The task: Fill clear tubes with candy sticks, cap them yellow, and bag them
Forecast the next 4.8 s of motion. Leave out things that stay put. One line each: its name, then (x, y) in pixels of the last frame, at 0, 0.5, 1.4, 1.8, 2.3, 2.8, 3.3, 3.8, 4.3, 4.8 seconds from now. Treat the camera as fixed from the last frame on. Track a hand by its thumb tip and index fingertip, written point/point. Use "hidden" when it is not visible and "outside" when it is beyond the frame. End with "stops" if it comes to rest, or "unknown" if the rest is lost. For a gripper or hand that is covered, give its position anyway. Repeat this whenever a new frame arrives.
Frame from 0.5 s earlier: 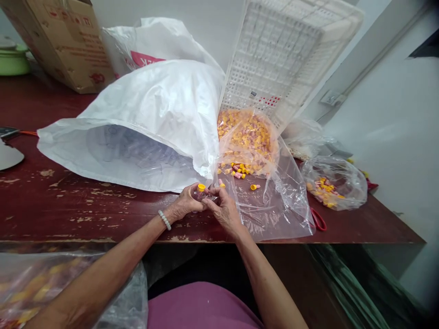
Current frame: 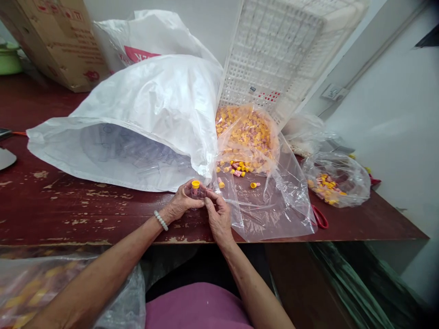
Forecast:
yellow-capped candy stick: (254, 185) (240, 187) (205, 194) (204, 190) (206, 189) (206, 190) (207, 191) (208, 191) hidden hidden
yellow-capped candy stick: hidden hidden hidden hidden hidden (207, 193) (198, 196) (201, 194) (201, 199) hidden
yellow-capped candy stick: hidden hidden hidden hidden hidden hidden hidden (236, 173) (200, 189) hidden
right hand: (207, 199)/(203, 193) (257, 186)/(250, 182) (198, 211)/(203, 195) (234, 181)/(234, 182) (231, 180)/(231, 181) (201, 197)/(202, 185) (209, 203)/(197, 194) (241, 175)/(238, 172) (206, 195)/(196, 183) (189, 168)/(186, 153)

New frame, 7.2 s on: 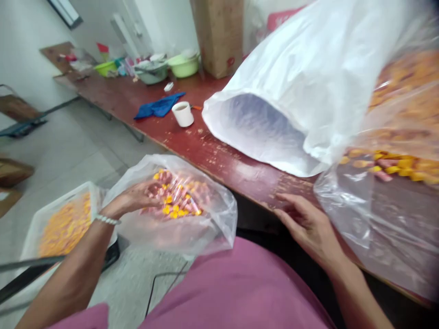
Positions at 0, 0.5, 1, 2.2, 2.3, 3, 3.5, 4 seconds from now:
bunch of clear tubes: hidden hidden hidden (256, 147) (260, 150) (277, 169) (295, 176) (317, 186)
left hand: (163, 203)/(165, 189) (244, 138)/(249, 134) (256, 147)/(265, 136) (256, 150)/(261, 148) (269, 151)/(271, 149) (261, 142)/(271, 138) (288, 171)/(299, 169) (310, 191)/(331, 199)
right hand: (278, 211)/(276, 198) (298, 211)/(294, 203) (303, 208)/(298, 199) (300, 205)/(297, 196) (297, 196)/(305, 181) (272, 173)/(278, 159) (291, 188)/(294, 168) (300, 198)/(308, 160)

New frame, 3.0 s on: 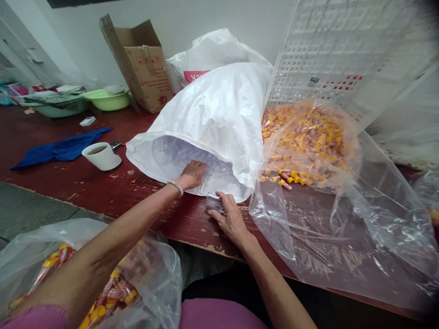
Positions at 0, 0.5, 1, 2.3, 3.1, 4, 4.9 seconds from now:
bunch of clear tubes: (215, 203) (228, 209) (239, 221) (243, 213) (256, 215) (252, 213) (257, 217)
yellow-capped candy stick: (285, 185) (285, 185) (285, 185) (257, 207) (259, 208) (263, 212) hidden
yellow-capped candy stick: hidden hidden hidden hidden hidden (277, 192) (260, 211)
left hand: (198, 176)/(207, 170) (220, 207)/(229, 201) (237, 231)/(254, 232) (258, 221)/(259, 217) (262, 218)/(261, 216) (265, 224)/(263, 222) (275, 230)/(272, 228)
right hand: (211, 209)/(214, 192) (229, 221)/(227, 199) (232, 239)/(231, 195) (252, 223)/(259, 202) (249, 232)/(254, 209) (288, 187)/(281, 182) (251, 234)/(257, 211)

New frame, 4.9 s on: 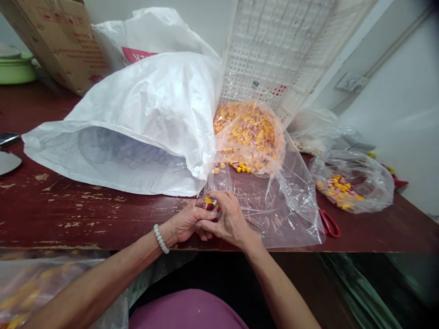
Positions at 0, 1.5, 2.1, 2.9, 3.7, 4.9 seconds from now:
bunch of clear tubes: (208, 207) (211, 211) (206, 212) (168, 238) outside hidden
left hand: (220, 215)/(220, 213) (218, 227)/(217, 221) (213, 231)/(219, 222) (188, 251)/(185, 246) outside unknown
right hand: (201, 223)/(206, 201) (202, 231)/(207, 205) (200, 232)/(199, 201) (164, 260)/(159, 229) (187, 252)/(185, 235) (223, 217)/(223, 210)

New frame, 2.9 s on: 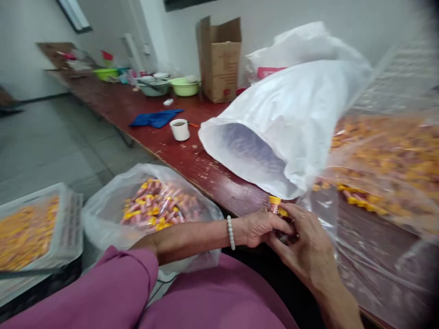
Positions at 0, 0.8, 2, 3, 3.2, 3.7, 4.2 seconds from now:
bunch of clear tubes: (277, 214) (152, 189) hidden hidden hidden hidden hidden
bunch of clear tubes: hidden hidden hidden (257, 161) (261, 167) (281, 187) (281, 185)
left hand: (294, 234)/(294, 227) (158, 181)/(153, 174) unknown
right hand: (266, 228)/(274, 203) (277, 237)/(276, 223) (315, 233)/(314, 227) (314, 231)/(311, 225) (309, 224)/(308, 218) (279, 181)/(281, 175) (308, 185)/(311, 185)

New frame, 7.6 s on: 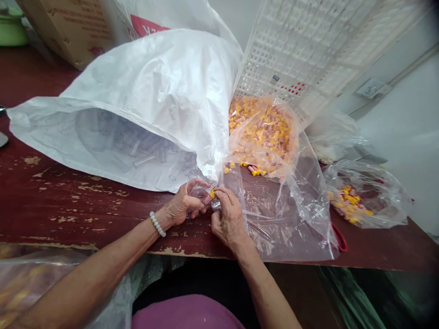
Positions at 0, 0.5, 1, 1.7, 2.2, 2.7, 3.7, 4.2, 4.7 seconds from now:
yellow-capped candy stick: (210, 196) (212, 187) (215, 194) (213, 191) (212, 189) hidden hidden hidden hidden
yellow-capped candy stick: hidden hidden (240, 179) (221, 180) (206, 181) hidden hidden hidden hidden
left hand: (205, 207)/(208, 187) (204, 202)/(205, 181) (207, 207)/(210, 186) (208, 213)/(211, 196) (202, 203)/(207, 188) (210, 209)/(211, 192) (209, 204)/(208, 187) (209, 207)/(209, 190) (208, 208)/(211, 190)
right hand: (220, 213)/(210, 194) (251, 178)/(247, 171) (244, 182)/(242, 174) (210, 159)/(209, 153) (252, 174)/(250, 170) (223, 195)/(210, 183) (243, 167)/(247, 161) (243, 165)/(245, 161) (240, 169)/(240, 168)

